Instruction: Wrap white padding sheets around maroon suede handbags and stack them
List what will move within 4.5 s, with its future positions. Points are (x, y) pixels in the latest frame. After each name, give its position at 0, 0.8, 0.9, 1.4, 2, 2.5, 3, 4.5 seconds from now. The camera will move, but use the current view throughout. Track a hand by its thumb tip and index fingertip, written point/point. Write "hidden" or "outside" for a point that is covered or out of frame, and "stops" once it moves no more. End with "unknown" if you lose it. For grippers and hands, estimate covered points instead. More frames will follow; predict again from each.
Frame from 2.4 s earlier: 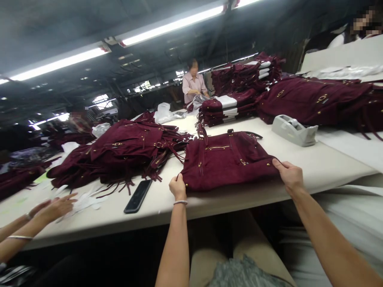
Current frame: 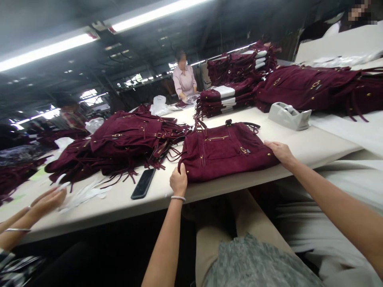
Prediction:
maroon suede handbag: (226, 152) (224, 148) (224, 134) (238, 137) (235, 148) (236, 149) (225, 148) (215, 143)
left hand: (182, 165)/(182, 168) (213, 169)/(218, 158) (210, 155)/(213, 146) (230, 154)/(228, 152) (211, 167)/(211, 158) (190, 162)/(185, 161) (189, 169)/(188, 159) (189, 156)/(191, 154)
right hand: (265, 142)/(264, 145) (256, 129)/(256, 123) (250, 100)/(250, 93) (173, 119)/(167, 116) (255, 170)/(251, 163) (276, 155)/(286, 153) (255, 151)/(259, 147) (237, 145)/(233, 141)

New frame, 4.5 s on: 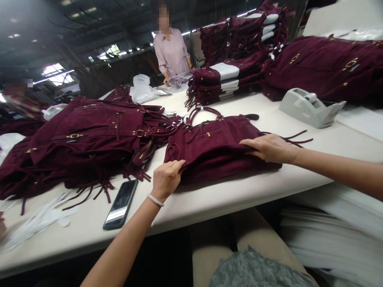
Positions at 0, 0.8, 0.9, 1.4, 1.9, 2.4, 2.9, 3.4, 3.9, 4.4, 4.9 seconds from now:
maroon suede handbag: (218, 149) (215, 150) (213, 151) (214, 149) (220, 152) (216, 154) (217, 152) (216, 153) (214, 157) (219, 153) (218, 153)
left hand: (183, 168)/(186, 163) (181, 181)/(192, 171) (177, 183)/(189, 173) (191, 174)/(194, 174) (188, 178)/(184, 164) (186, 193)/(178, 178) (201, 154)/(198, 148) (208, 171)/(207, 156) (211, 179)/(209, 163) (171, 157)/(162, 150) (165, 158)/(169, 159)
right hand: (249, 151)/(242, 145) (266, 165)/(254, 156) (268, 170)/(257, 157) (238, 148)/(246, 149) (231, 165)/(224, 154) (241, 157)/(248, 143) (241, 155)/(244, 141) (247, 151)/(248, 138) (239, 145)/(238, 128) (248, 133)/(258, 127) (249, 124)/(250, 130)

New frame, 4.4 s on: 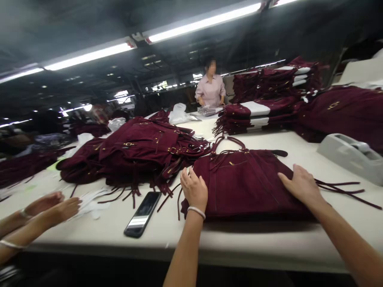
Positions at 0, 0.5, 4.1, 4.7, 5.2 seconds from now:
maroon suede handbag: (245, 185) (243, 185) (243, 187) (241, 187) (225, 129)
left hand: (198, 178)/(191, 170) (190, 177)/(194, 180) (267, 213)/(290, 204) (263, 207)/(283, 194) (219, 109)/(217, 106)
right hand: (279, 171)/(291, 166) (280, 162)/(281, 168) unknown

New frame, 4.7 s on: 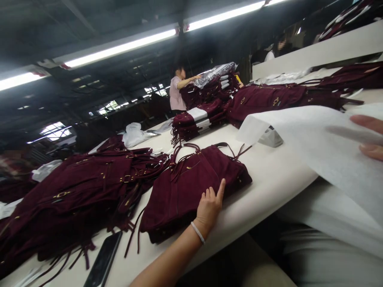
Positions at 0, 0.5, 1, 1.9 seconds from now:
maroon suede handbag: (193, 189) (164, 145) (153, 143) (174, 141)
white padding sheet: hidden (237, 210) (239, 201) (214, 215)
left hand: (213, 198)/(223, 181) (150, 130)/(149, 127) (138, 127)/(137, 124) (165, 124)/(165, 121)

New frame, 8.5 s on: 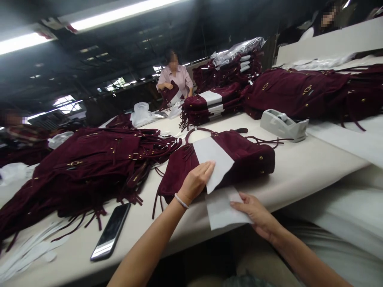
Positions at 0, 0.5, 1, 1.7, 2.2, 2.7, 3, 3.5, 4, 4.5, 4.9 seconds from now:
white padding sheet: (214, 159) (209, 156) (209, 158) (200, 163) (203, 164) (202, 159) (200, 152) (184, 153) (178, 152) (194, 152) (192, 153)
left hand: (207, 172)/(214, 161) (206, 176)/(211, 174) (218, 188)/(219, 170) (201, 189)/(207, 178) (197, 189)/(210, 180) (207, 182)/(213, 174) (191, 158)/(199, 157) (172, 161)/(175, 155) (166, 160)/(167, 154) (187, 164)/(189, 159) (186, 162)/(192, 157)
right hand: (228, 203)/(227, 200) (225, 192)/(216, 189) (224, 183)/(217, 184) (231, 180)/(220, 175) (250, 165)/(232, 167) (234, 167)/(235, 168) (220, 158)/(224, 160) (199, 146)/(198, 141) (198, 143)/(201, 141) (215, 125)/(216, 124) (210, 138)/(205, 139)

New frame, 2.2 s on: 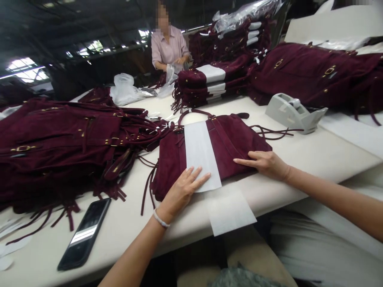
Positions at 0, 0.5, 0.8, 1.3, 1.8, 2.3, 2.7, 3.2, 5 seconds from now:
white padding sheet: (201, 155) (201, 150) (198, 142) (178, 141) (169, 140) (191, 141) (189, 143) (163, 142) (178, 144)
left hand: (193, 184)/(209, 175) (207, 179)/(213, 169) (187, 148)/(197, 148) (162, 151)/(166, 143) (153, 150)/(156, 142) (181, 157)/(184, 150) (180, 155)/(189, 147) (142, 151)/(149, 141) (168, 156)/(179, 151)
right hand: (255, 159)/(235, 160) (237, 161)/(236, 161) (220, 149)/(224, 151) (195, 132)/(194, 127) (193, 129)/(197, 127) (214, 109)/(216, 108) (209, 124)/(203, 125) (199, 129)/(197, 131) (204, 112)/(206, 114)

